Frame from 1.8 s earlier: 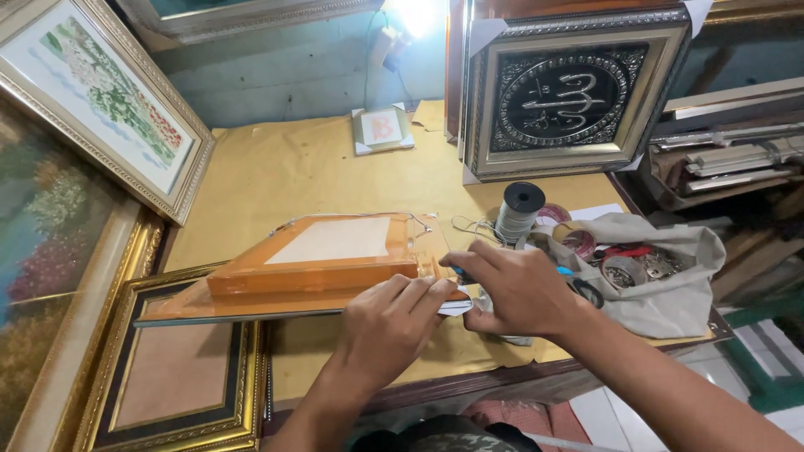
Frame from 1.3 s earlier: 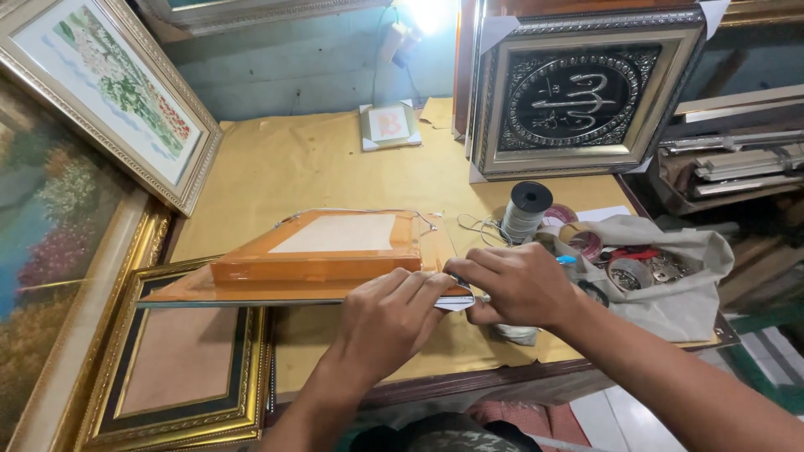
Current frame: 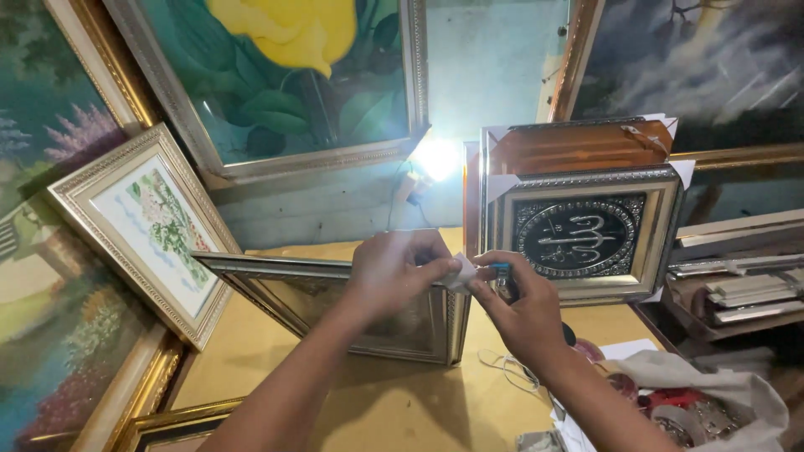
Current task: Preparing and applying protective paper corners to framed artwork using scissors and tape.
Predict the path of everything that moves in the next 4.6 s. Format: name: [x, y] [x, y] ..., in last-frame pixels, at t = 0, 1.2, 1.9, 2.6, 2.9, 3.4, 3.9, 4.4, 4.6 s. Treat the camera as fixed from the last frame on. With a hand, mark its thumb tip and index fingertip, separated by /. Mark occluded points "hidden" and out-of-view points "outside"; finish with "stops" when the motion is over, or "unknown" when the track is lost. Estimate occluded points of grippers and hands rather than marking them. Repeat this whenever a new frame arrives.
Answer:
silver-framed calligraphy picture with orange back: [345, 308] [351, 283] [298, 322] [306, 363] [310, 361] [307, 360] [302, 360] stops
small blue and metal stapler: [502, 279] [476, 239] [457, 322] [437, 383] [437, 384] [435, 375] [430, 387] [427, 387] [424, 383]
white paper corner: [461, 270] [454, 238] [432, 344] [432, 399] [436, 396] [432, 398] [425, 399] [425, 397] [423, 393]
left hand: [449, 265]/[446, 266] [444, 233]/[446, 224] [420, 345]/[427, 329] [419, 406]/[426, 385] [424, 404]/[429, 386] [424, 403]/[425, 384] [418, 406]/[405, 374] [417, 404]/[416, 366] [418, 400]/[418, 363]
right hand: [476, 284]/[482, 260] [450, 246]/[453, 233] [430, 362]/[437, 308] [438, 407]/[418, 372] [438, 404]/[425, 376] [434, 408]/[415, 364] [432, 403]/[406, 370] [428, 401]/[418, 381] [428, 399]/[420, 380]

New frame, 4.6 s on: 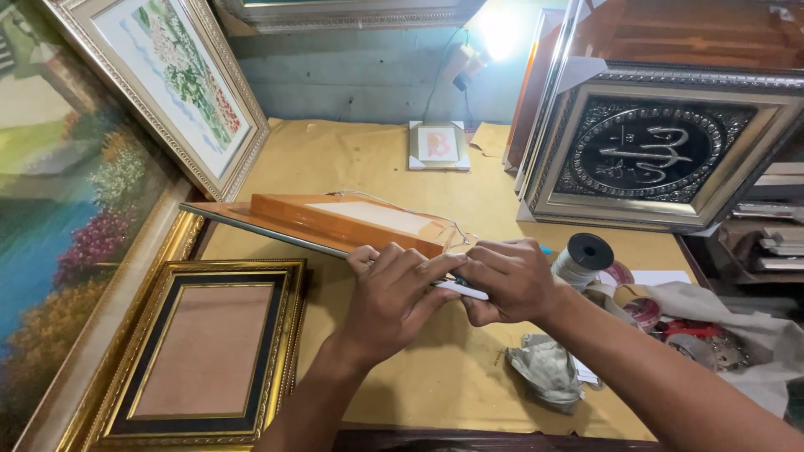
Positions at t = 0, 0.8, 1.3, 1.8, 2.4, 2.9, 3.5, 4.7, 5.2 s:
silver-framed calligraphy picture with orange back: [333, 230] [376, 176] [402, 180] [410, 173] [413, 220] [411, 201] [412, 195] [420, 209] [420, 203]
small blue and metal stapler: [462, 279] [534, 172] [576, 190] [614, 192] [567, 260] [651, 329] [617, 343] [644, 235] [614, 224]
white paper corner: [462, 289] [490, 160] [537, 171] [560, 269] [525, 309] [532, 300] [537, 301] hidden hidden
white paper corner: hidden hidden hidden hidden hidden hidden [601, 355] [591, 212] [566, 198]
left hand: [458, 295]/[464, 257] [272, 128]/[223, 126] [294, 132]/[300, 132] [510, 126]/[453, 85] [536, 223]/[482, 193] [534, 204]/[490, 169] [538, 195]/[492, 167] [587, 170]/[559, 190] [568, 213]/[560, 186]
right hand: [465, 295]/[457, 275] [494, 169]/[502, 152] [543, 178]/[549, 170] [582, 186]/[598, 150] [549, 249]/[546, 258] [628, 327]/[641, 331] [598, 349]/[616, 338] [605, 227]/[628, 211] [578, 208]/[594, 205]

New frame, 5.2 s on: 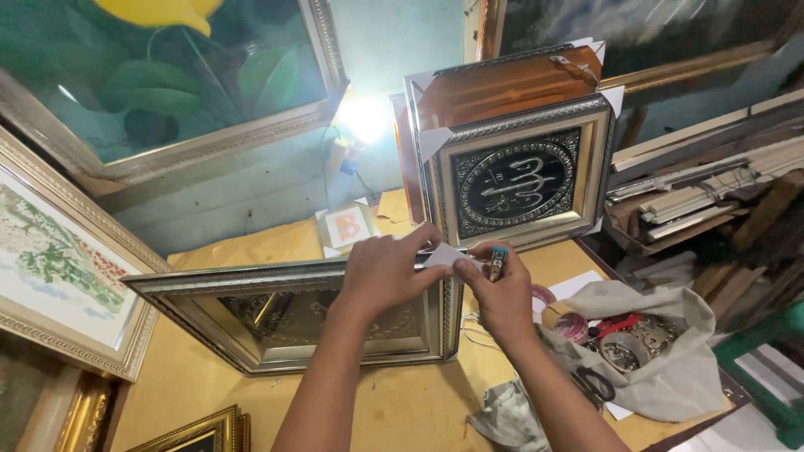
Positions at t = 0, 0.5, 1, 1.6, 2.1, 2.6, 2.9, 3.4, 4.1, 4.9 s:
silver-framed calligraphy picture with orange back: [308, 314] [306, 314] [303, 315] [300, 318] [295, 333] [296, 411] [310, 422] [306, 424] [301, 421] [296, 420]
small blue and metal stapler: [496, 264] [473, 307] [473, 310] [486, 284] [506, 295] [514, 349] [515, 390] [504, 407] [492, 399] [487, 402]
white paper corner: [445, 257] [451, 255] [450, 255] [452, 257] [458, 289] [496, 381] [493, 420] [488, 429] [485, 420] [480, 422]
left hand: [446, 274]/[433, 251] [452, 265]/[422, 254] [449, 263]/[420, 252] [448, 259]/[431, 256] [452, 289]/[454, 284] [497, 388]/[483, 373] [490, 430]/[482, 400] [485, 430]/[478, 405] [481, 423]/[474, 402] [478, 425]/[467, 406]
right hand: [461, 261]/[475, 252] [465, 295]/[467, 265] [458, 299]/[467, 258] [453, 279]/[465, 258] [465, 310]/[492, 280] [515, 383]/[492, 327] [509, 413]/[491, 370] [507, 422]/[478, 380] [490, 408]/[480, 386] [485, 414]/[468, 387]

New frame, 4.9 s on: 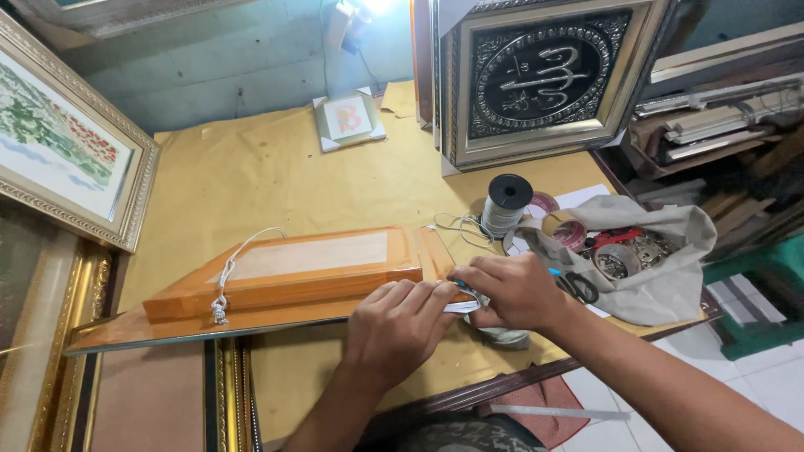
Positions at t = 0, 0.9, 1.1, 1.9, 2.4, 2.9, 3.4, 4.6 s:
silver-framed calligraphy picture with orange back: [276, 286] [248, 222] [264, 208] [264, 191] [265, 203] [234, 234] [235, 280] [230, 279]
small blue and metal stapler: [470, 290] [479, 212] [471, 201] [438, 161] [453, 174] [428, 224] [426, 290] [411, 294]
white paper corner: [461, 305] [435, 202] [426, 189] [413, 162] [427, 176] [418, 250] [423, 308] [417, 309]
left hand: [459, 306]/[450, 289] [429, 204]/[420, 203] [414, 177]/[411, 180] [419, 146]/[410, 145] [413, 179]/[412, 159] [408, 259]/[408, 232] [413, 318]/[409, 301] [408, 322]/[391, 302]
right hand: [467, 300]/[453, 275] [449, 214]/[455, 189] [438, 203]/[453, 175] [421, 168]/[426, 148] [424, 189]/[435, 175] [417, 262]/[410, 207] [428, 314]/[408, 278] [415, 319]/[387, 282]

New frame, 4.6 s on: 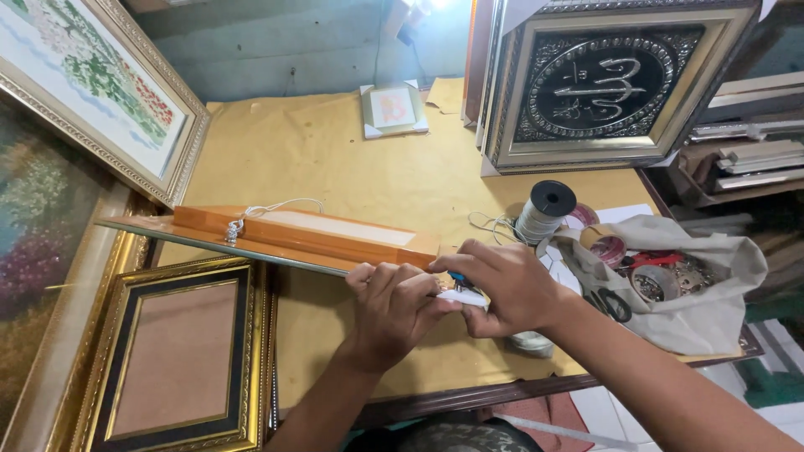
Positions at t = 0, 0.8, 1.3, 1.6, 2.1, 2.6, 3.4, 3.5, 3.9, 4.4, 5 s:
silver-framed calligraphy picture with orange back: [289, 242] [288, 234] [311, 190] [336, 160] [337, 153] [336, 174] [316, 197] [301, 206] [318, 203] [300, 180] [348, 167]
small blue and metal stapler: [462, 280] [461, 278] [532, 208] [520, 261] [538, 304] stops
white paper corner: [462, 298] [461, 291] [478, 205] [495, 129] [495, 119] [501, 131] [476, 166] [462, 172] [499, 198] hidden hidden
left hand: [453, 308]/[436, 287] [459, 305]/[445, 261] [467, 201]/[474, 188] [504, 126]/[478, 122] [505, 112]/[475, 113] [357, 129]/[354, 89] [184, 190]/[163, 178] [176, 188]/[168, 179] [148, 168]/[169, 161] [361, 66]/[318, 30] [443, 78]/[379, 30]
right hand: [459, 307]/[434, 267] [460, 298]/[442, 270] [518, 225]/[527, 182] [513, 274]/[518, 249] [514, 240]/[519, 224] [349, 103]/[363, 37] [266, 150]/[253, 132] [252, 157]/[239, 133] [265, 184]/[254, 147] [389, 101]/[425, 108] [453, 131]/[459, 148]

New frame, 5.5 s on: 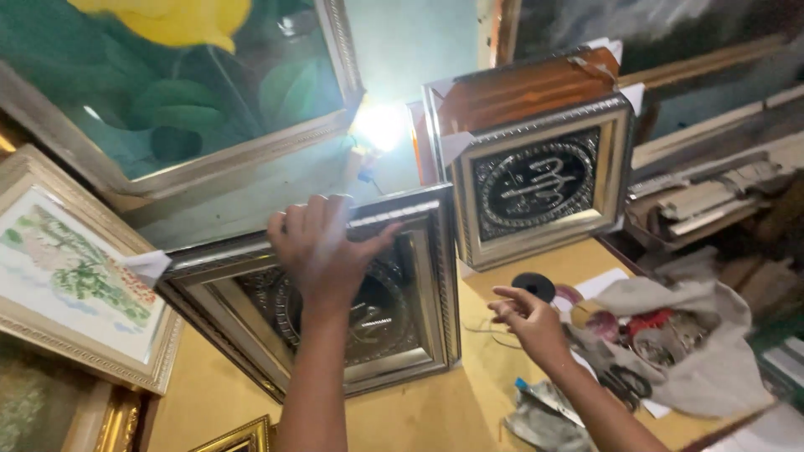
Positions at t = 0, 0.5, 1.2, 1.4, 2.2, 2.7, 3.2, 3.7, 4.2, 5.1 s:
silver-framed calligraphy picture with orange back: [327, 301] [356, 293] [358, 288] [348, 294] [347, 330] [344, 326] [342, 330] [335, 337] [329, 319] [321, 311]
small blue and metal stapler: [543, 402] [543, 402] [543, 402] [543, 402] [543, 402] [543, 402] [543, 402] [543, 402] [543, 402] [548, 375]
white paper corner: hidden [487, 361] [490, 358] [487, 356] hidden hidden hidden hidden hidden [472, 374]
white paper corner: hidden [595, 380] [588, 353] [547, 342] [436, 222] [440, 217] [442, 214] [438, 216] [432, 201] [432, 190]
left hand: [403, 224]/[341, 214] [402, 208]/[343, 205] [400, 211]/[342, 204] [402, 211]/[346, 203] [462, 252]/[414, 224] [446, 225]/[410, 222] [444, 228]/[411, 222] [442, 229]/[411, 220] [427, 211]/[421, 194] [415, 222]/[406, 241]
right hand: [502, 305]/[494, 292] [585, 390]/[583, 371] [577, 359]/[587, 330] [547, 325]/[551, 331] [461, 226]/[464, 235] [467, 227]/[471, 234] [461, 231]/[468, 221] [452, 239]/[456, 217] [447, 228]/[477, 191] [545, 382]/[550, 383]

